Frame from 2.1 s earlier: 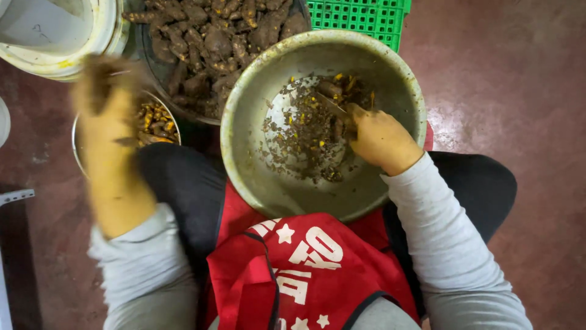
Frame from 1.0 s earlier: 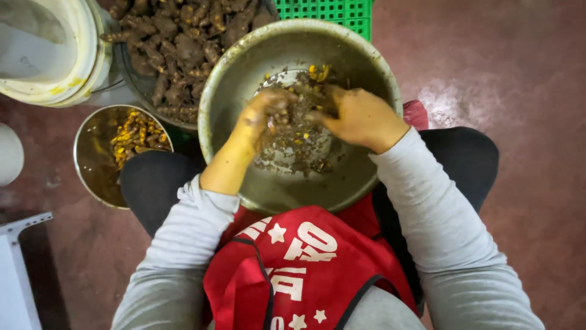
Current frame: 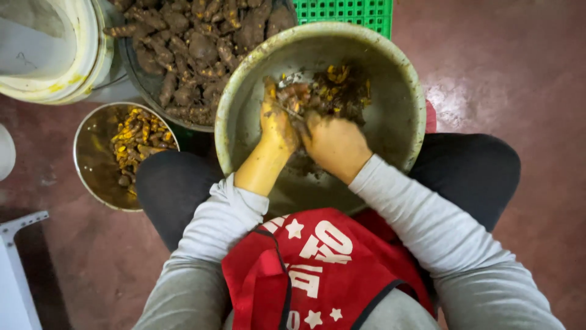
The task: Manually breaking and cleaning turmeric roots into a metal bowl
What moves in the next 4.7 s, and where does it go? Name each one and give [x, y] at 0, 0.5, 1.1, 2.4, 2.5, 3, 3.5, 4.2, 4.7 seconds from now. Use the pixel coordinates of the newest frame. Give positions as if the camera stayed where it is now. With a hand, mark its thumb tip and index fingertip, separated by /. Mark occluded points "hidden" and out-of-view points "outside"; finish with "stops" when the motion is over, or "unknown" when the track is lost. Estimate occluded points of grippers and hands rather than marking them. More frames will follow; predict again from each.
small paring knife: [293, 114] [295, 127] [311, 102] [297, 128] [300, 125] [291, 130] [300, 126] [316, 99] [318, 98]
muddy turmeric root: [289, 106] [292, 113] [293, 109] [288, 123] [288, 118] [289, 116] [292, 114] [299, 110] [304, 111]
left hand: [268, 80]/[309, 87] [276, 82]/[311, 91] [264, 81]/[294, 87] [280, 99]/[287, 108] [275, 91]/[285, 106] [274, 74]/[292, 101] [263, 73]/[292, 100] [296, 95]/[313, 88] [287, 90]/[295, 101]
right hand: [298, 130]/[315, 120] [299, 139]/[313, 138] [312, 124]/[325, 119] [306, 141]/[321, 141] [301, 142]/[319, 137] [290, 136]/[304, 126] [290, 138]/[307, 120] [305, 117]/[315, 97] [305, 127]/[325, 96]

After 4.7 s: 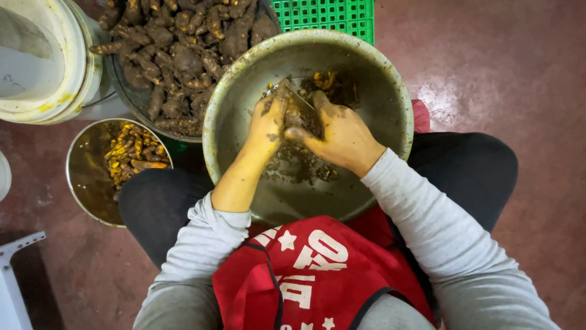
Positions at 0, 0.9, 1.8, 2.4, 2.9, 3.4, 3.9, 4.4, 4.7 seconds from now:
small paring knife: [303, 101] [303, 102] [300, 95] [297, 102] [287, 118] [289, 118] [288, 116] [296, 102] [299, 104]
left hand: [274, 96]/[283, 106] [281, 81]/[298, 93] [275, 89]/[292, 75] [295, 111]/[296, 85] [277, 96]/[292, 84] [257, 85]/[289, 88] [271, 90]/[293, 88] [280, 92]/[300, 84] [281, 93]/[299, 84]
right hand: [293, 131]/[311, 98] [280, 122]/[294, 99] [283, 127]/[306, 89] [282, 130]/[299, 99] [290, 133]/[297, 112] [290, 130]/[302, 116] [290, 128]/[300, 116] [283, 126]/[300, 97] [284, 130]/[303, 94]

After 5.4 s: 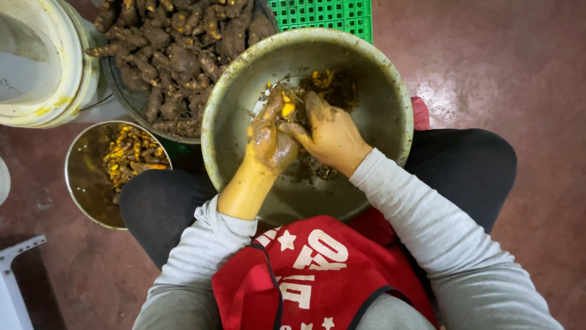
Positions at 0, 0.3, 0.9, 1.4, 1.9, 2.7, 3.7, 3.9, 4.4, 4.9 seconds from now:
small paring knife: [298, 100] [293, 105] [297, 106] [302, 107] [299, 97] [296, 104] [295, 120] [299, 108] [299, 114] [295, 128]
left hand: [280, 99]/[292, 87] [274, 97]/[286, 86] [287, 93]/[291, 86] [296, 102]/[292, 85] [287, 89]/[285, 82] [282, 88]/[281, 83] [277, 82]/[288, 90] [284, 83]/[287, 99] [282, 82]/[276, 104] [280, 82]/[276, 104]
right hand: [287, 125]/[305, 95] [291, 122]/[302, 98] [291, 124]/[304, 97] [284, 128]/[301, 95] [287, 134]/[306, 96] [283, 135]/[302, 96] [281, 136]/[288, 114] [282, 134]/[303, 97] [288, 133]/[300, 110] [287, 136]/[299, 119]

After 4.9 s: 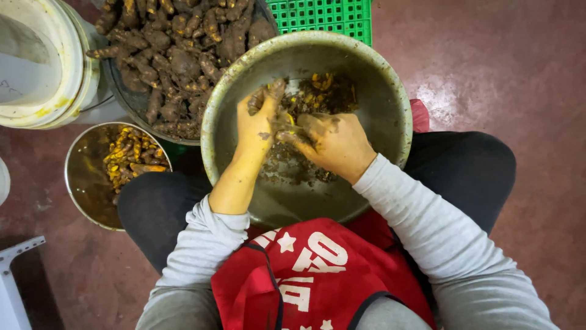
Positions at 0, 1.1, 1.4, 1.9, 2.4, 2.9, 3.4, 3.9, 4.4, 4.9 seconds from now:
small paring knife: [295, 129] [292, 125] [291, 126] [297, 106] [292, 106] [281, 132] [286, 128] [285, 118] [292, 116] [286, 135]
muddy turmeric root: [286, 120] [283, 120] [285, 117] [284, 116] [278, 118] [275, 119] [272, 118] [275, 119] stops
left hand: [281, 83]/[276, 105] [284, 83]/[287, 113] [287, 83]/[288, 104] [279, 80]/[285, 96] [269, 80]/[281, 105] [259, 92]/[277, 106] [254, 90]/[277, 98] [254, 86]/[277, 100] [247, 82]/[280, 95] [242, 75]/[282, 97]
right hand: [287, 137]/[299, 120] [292, 135]/[301, 120] [293, 134]/[302, 121] [281, 127]/[294, 106] [295, 118]/[302, 106] [297, 147]/[303, 132] [293, 145]/[305, 142] [291, 137]/[302, 130] [296, 137]/[306, 131] [289, 150]/[303, 145]

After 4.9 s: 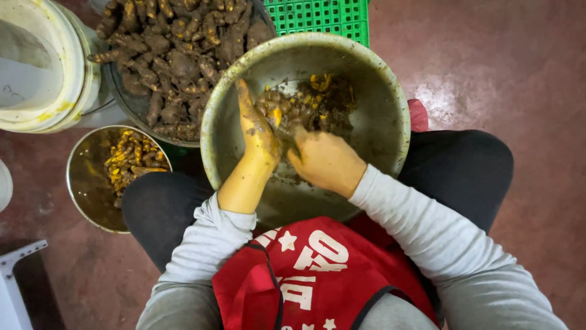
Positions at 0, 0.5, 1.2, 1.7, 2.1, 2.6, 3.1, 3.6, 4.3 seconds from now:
small paring knife: [285, 136] [281, 140] [295, 111] [286, 133] [288, 121] [286, 127] [289, 129] [288, 126] [305, 128]
left hand: [240, 76]/[279, 97] [230, 88]/[276, 99] [272, 78]/[292, 85] [252, 91]/[272, 109] [244, 93]/[279, 98] [235, 85]/[284, 95] [239, 84]/[292, 101] [236, 89]/[295, 100] [260, 85]/[290, 93]
right hand: [287, 150]/[302, 145] [285, 159]/[297, 148] [302, 133]/[312, 127] [291, 151]/[297, 139] [293, 146]/[302, 129] [291, 150]/[299, 133] [298, 153]/[304, 137] [295, 150]/[303, 127] [297, 130]/[299, 139]

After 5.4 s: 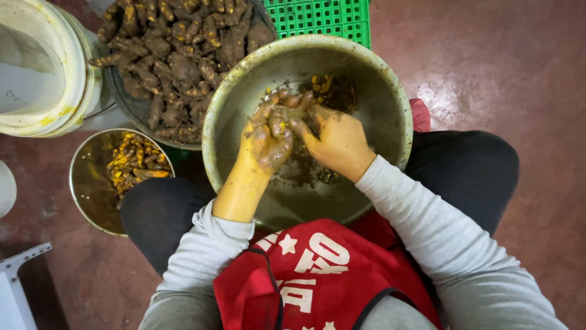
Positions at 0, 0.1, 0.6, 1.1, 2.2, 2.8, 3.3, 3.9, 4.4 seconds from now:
small paring knife: [296, 112] [296, 107] [314, 98] [294, 99] [293, 102] [294, 114] [298, 108] stops
muddy turmeric root: [278, 125] [276, 118] [271, 111] [280, 106] [283, 113] [280, 110] [286, 106] [285, 112] [285, 114]
left hand: [266, 100]/[279, 92] [270, 96]/[282, 88] [272, 107]/[280, 94] [266, 85]/[290, 101] [278, 91]/[293, 102] [267, 92]/[281, 110] [278, 90]/[285, 101] stops
right hand: [296, 125]/[306, 119] [299, 119]/[307, 110] [305, 107]/[318, 97] [291, 121]/[290, 86] [292, 112]/[288, 91] [293, 130]/[291, 94] [295, 119]/[289, 90] [293, 114]/[285, 93] [290, 116]/[280, 96]

